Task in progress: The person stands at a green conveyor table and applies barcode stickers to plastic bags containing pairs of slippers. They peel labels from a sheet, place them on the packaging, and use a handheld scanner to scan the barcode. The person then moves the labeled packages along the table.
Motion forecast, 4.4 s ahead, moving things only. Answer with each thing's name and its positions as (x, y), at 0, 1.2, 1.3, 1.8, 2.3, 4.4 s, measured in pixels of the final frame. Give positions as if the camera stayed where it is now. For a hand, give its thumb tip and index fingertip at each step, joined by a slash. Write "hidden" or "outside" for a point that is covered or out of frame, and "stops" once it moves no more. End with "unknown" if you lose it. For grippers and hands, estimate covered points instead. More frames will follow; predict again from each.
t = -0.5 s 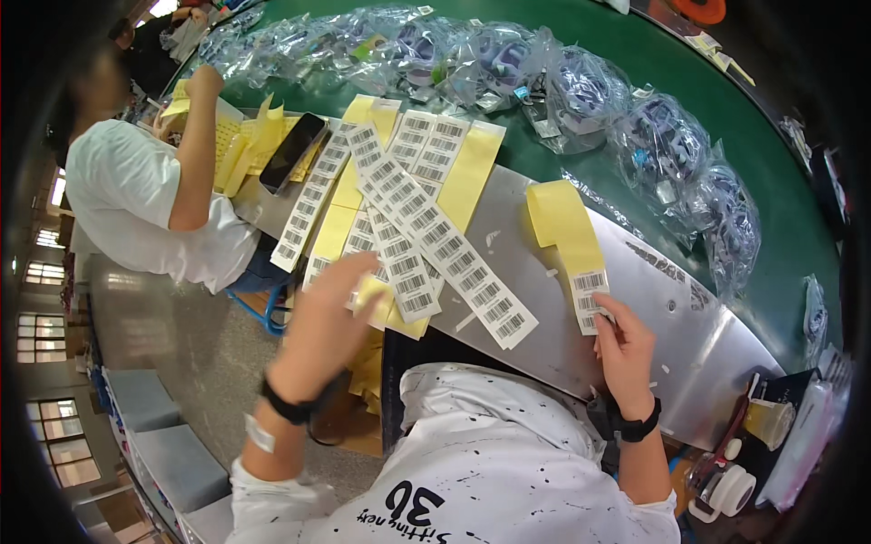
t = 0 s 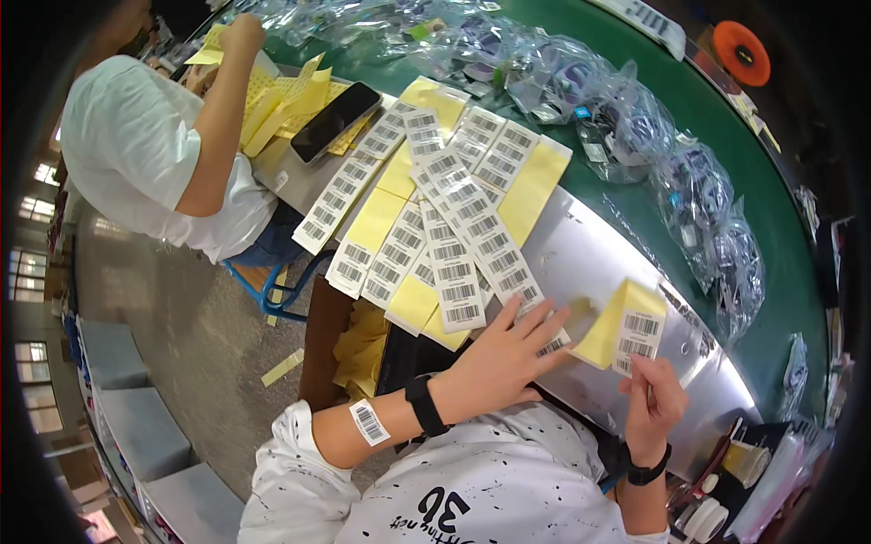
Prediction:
yellow backing strip with a few barcode labels: (619, 320) (532, 219) (498, 204) (482, 207) (489, 236) (489, 236)
partly peeled barcode label strip: (377, 218) (377, 218) (379, 218) (372, 212) (390, 196) hidden
left hand: (539, 390)/(572, 341) (364, 271)/(337, 257) (365, 271)/(337, 258) (357, 254)/(338, 230) (369, 214)/(373, 182) (669, 228)/(713, 226)
right hand: (638, 375)/(634, 360) (555, 299)/(549, 284) (556, 303)/(549, 284) (518, 292)/(514, 267) (398, 216)/(408, 189) (723, 254)/(739, 253)

